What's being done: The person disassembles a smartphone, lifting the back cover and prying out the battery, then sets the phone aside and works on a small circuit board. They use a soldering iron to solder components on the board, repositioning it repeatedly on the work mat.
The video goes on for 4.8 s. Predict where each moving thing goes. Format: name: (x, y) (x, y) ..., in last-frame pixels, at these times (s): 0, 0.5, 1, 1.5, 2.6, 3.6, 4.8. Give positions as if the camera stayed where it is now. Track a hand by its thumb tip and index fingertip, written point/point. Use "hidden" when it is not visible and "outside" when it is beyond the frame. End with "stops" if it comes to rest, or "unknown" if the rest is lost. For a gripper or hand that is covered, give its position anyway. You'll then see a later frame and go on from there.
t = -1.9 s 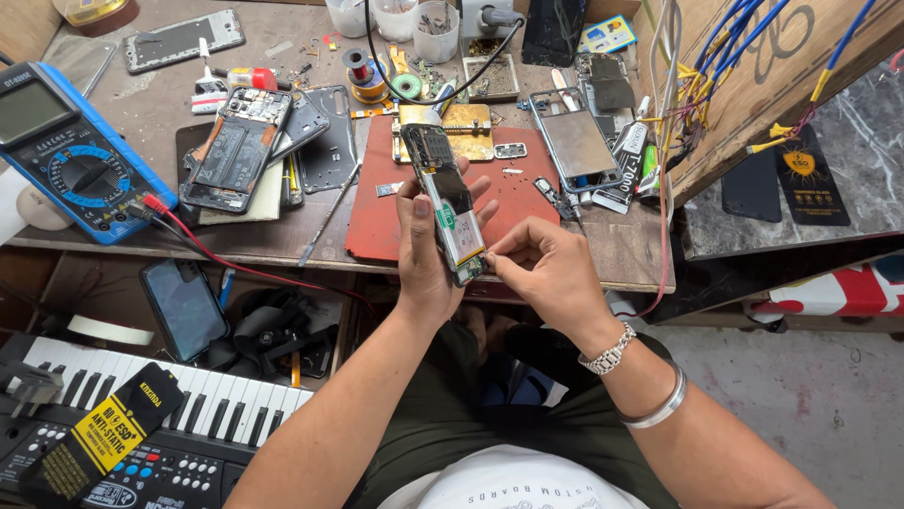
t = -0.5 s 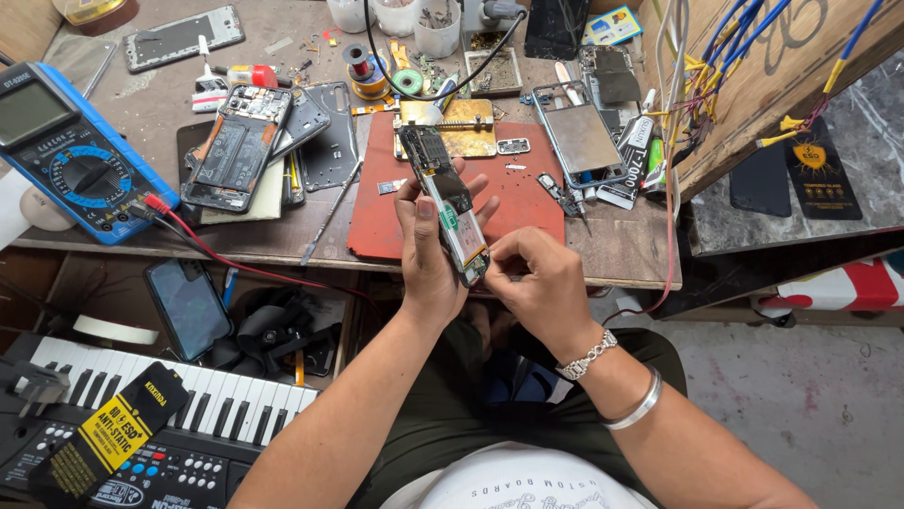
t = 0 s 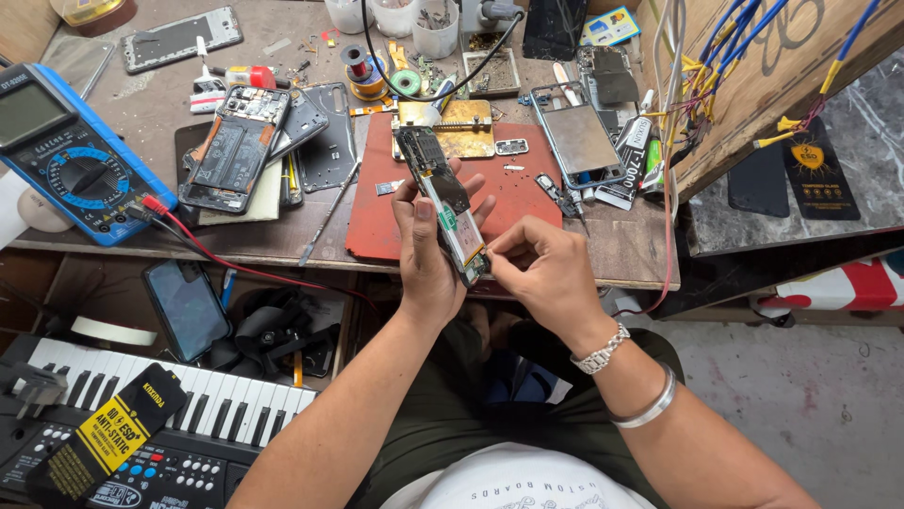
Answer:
silver screwdriver with pink cap: (578, 204) (578, 204) (578, 204) hidden hidden (586, 236) (539, 291)
left hand: (421, 202)/(429, 175) (394, 198)/(429, 160) (383, 197)/(431, 148) (388, 194)/(442, 153) (398, 196)/(443, 152) (410, 201)/(450, 158) (432, 204)/(446, 157)
right hand: (493, 255)/(499, 253) (499, 258)/(503, 255) (572, 242)/(574, 241) (551, 223)/(545, 212) (588, 223)/(592, 203) (580, 288)/(563, 264) (507, 273)/(507, 258)

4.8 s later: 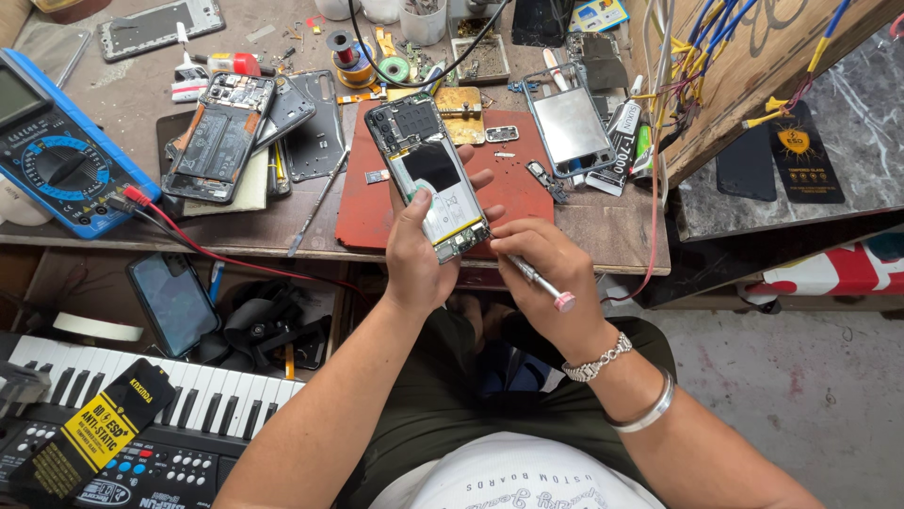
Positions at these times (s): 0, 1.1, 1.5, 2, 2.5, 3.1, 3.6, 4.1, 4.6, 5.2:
opened smartphone with white battery and green sticker: (428, 178) (432, 181) (428, 184) (429, 184) (426, 184) (426, 180) (428, 182) (426, 182) (442, 182) (394, 199)
silver screwdriver with pink cap: (531, 274) (554, 228) (533, 277) (526, 288) (530, 297) (522, 276) (525, 275) (515, 283) (622, 243) (617, 245)
small green circuit board: (460, 242) (458, 242) (457, 235) (457, 236) (456, 235) (451, 242) (453, 242) (511, 221) (562, 203) (559, 212)
left hand: (423, 189)/(436, 142) (411, 183)/(448, 144) (402, 179)/(435, 146) (401, 180)/(439, 149) (392, 174)/(440, 148) (394, 178)/(439, 149) (392, 177)/(447, 150) (391, 174)/(442, 149) (432, 186)/(440, 149) (397, 229)/(405, 187)
right hand: (499, 257)/(499, 242) (514, 230)/(520, 220) (486, 265)/(492, 256) (481, 268)/(483, 258) (478, 268)/(486, 258) (471, 244)/(498, 254) (471, 254)/(499, 258) (469, 242)/(496, 260) (577, 204)/(601, 209) (575, 210)/(595, 214)

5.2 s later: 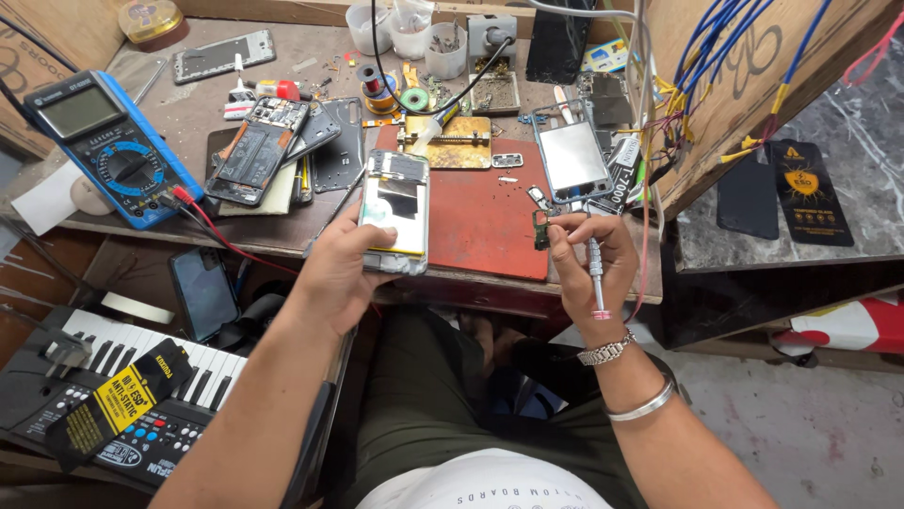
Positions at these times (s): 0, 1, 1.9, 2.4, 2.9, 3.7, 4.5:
opened smartphone with white battery and green sticker: (395, 211) (588, 122) (572, 136) stops
silver screwdriver with pink cap: (596, 266) (594, 270) (594, 258) (538, 236) (536, 229) (527, 236) (595, 233)
small green circuit board: (541, 230) (541, 234) (543, 227) (481, 208) (477, 200) (486, 215) (463, 205)
left hand: (389, 235)/(402, 199) (597, 130)/(588, 101) (561, 122)/(559, 107) (478, 221)/(480, 210) (470, 216)/(474, 207) (478, 231)/(479, 222) (460, 205)/(451, 177)
right hand: (556, 230)/(574, 235) (553, 235)/(573, 241) (553, 228)/(573, 234) (494, 215)/(513, 218) (497, 210)/(515, 211) (495, 218)/(515, 220) (574, 217)/(587, 214)

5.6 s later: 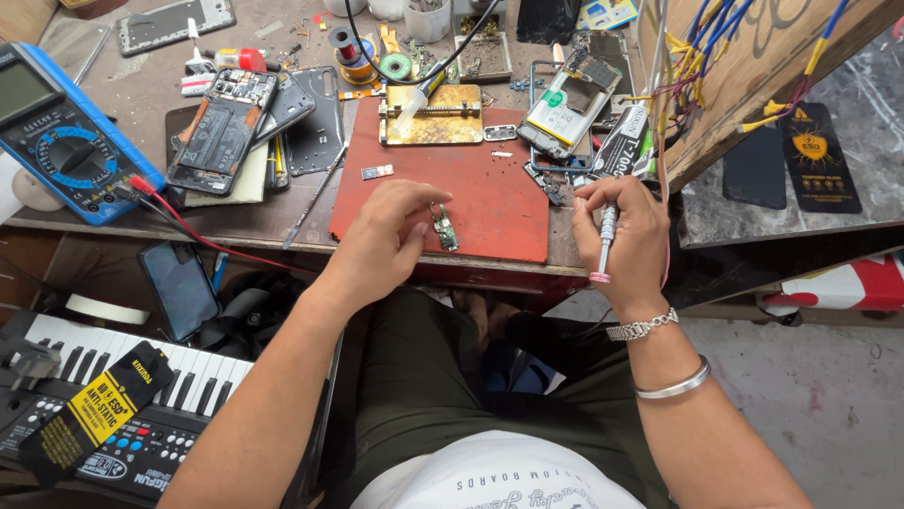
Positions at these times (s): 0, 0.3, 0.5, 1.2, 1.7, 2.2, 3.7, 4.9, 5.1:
silver screwdriver with pink cap: (607, 230) (609, 227) (618, 228) (530, 204) (575, 227) (577, 211) hidden (554, 195) (554, 195)
small green circuit board: (444, 226) (440, 225) (437, 219) (432, 222) (431, 222) (434, 222) (427, 225) stops
gray corded soldering iron: outside outside outside outside outside outside (546, 117) (491, 48) (489, 46)
left hand: (419, 231)/(442, 198) (449, 251)/(432, 189) (439, 242)/(428, 192) (439, 243)/(426, 201) (440, 242)/(421, 202) (441, 243)/(424, 203) (433, 243)/(419, 209) stops
right hand: (579, 200)/(597, 206) (585, 198)/(596, 198) (597, 187)/(598, 169) (520, 214)/(529, 196) (567, 233)/(574, 213) (580, 227)/(596, 219) (511, 100)/(503, 85) (461, 41)/(473, 24) (457, 41)/(477, 19)

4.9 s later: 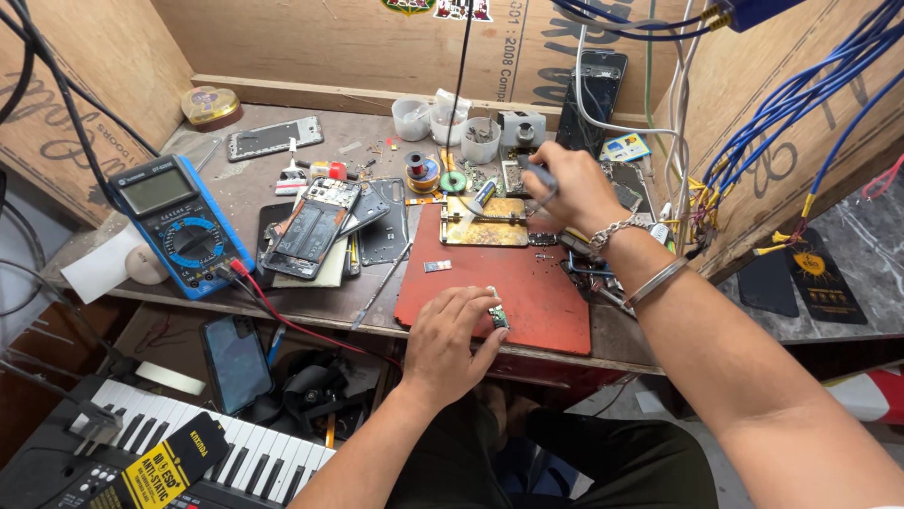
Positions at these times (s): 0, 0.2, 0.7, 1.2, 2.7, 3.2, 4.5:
small green circuit board: (497, 312) (497, 313) (498, 314) (501, 315) (500, 315) (501, 314) (507, 330)
gray corded soldering iron: (541, 175) (539, 174) (543, 164) (540, 167) (548, 161) (593, 249) (589, 311)
left hand: (502, 331)/(493, 300) (501, 333)/(492, 301) (501, 332)/(492, 302) (504, 333)/(495, 303) (502, 334)/(495, 303) (503, 333)/(496, 302) (506, 350)/(500, 318)
right hand: (525, 172)/(533, 160) (521, 172)/(536, 157) (523, 163)/(538, 157) (524, 160)/(541, 154) (528, 150)/(536, 150) (566, 235)/(552, 212) (555, 300)/(550, 260)

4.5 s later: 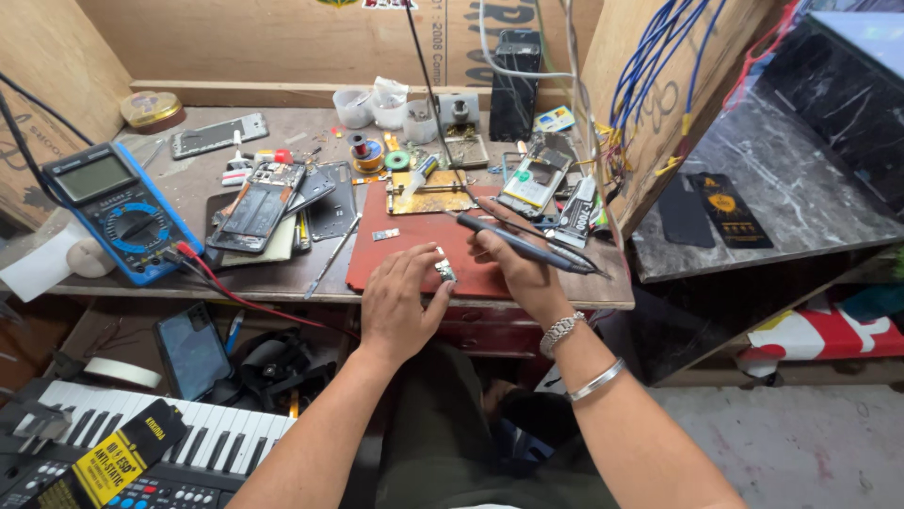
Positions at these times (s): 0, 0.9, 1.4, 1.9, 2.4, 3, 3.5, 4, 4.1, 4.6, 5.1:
gray corded soldering iron: (520, 246) (529, 270) (535, 267) (527, 268) (532, 266) (525, 265) stops
left hand: (446, 286)/(436, 256) (441, 281)/(427, 232) (446, 275)/(431, 230) (442, 272)/(427, 233) (425, 264)/(418, 236) (427, 264)/(420, 239) stops
right hand: (485, 234)/(480, 203) (482, 255)/(478, 243) (484, 252)/(481, 239) (480, 260)/(475, 243) (481, 257)/(476, 243) (483, 267)/(475, 252) stops

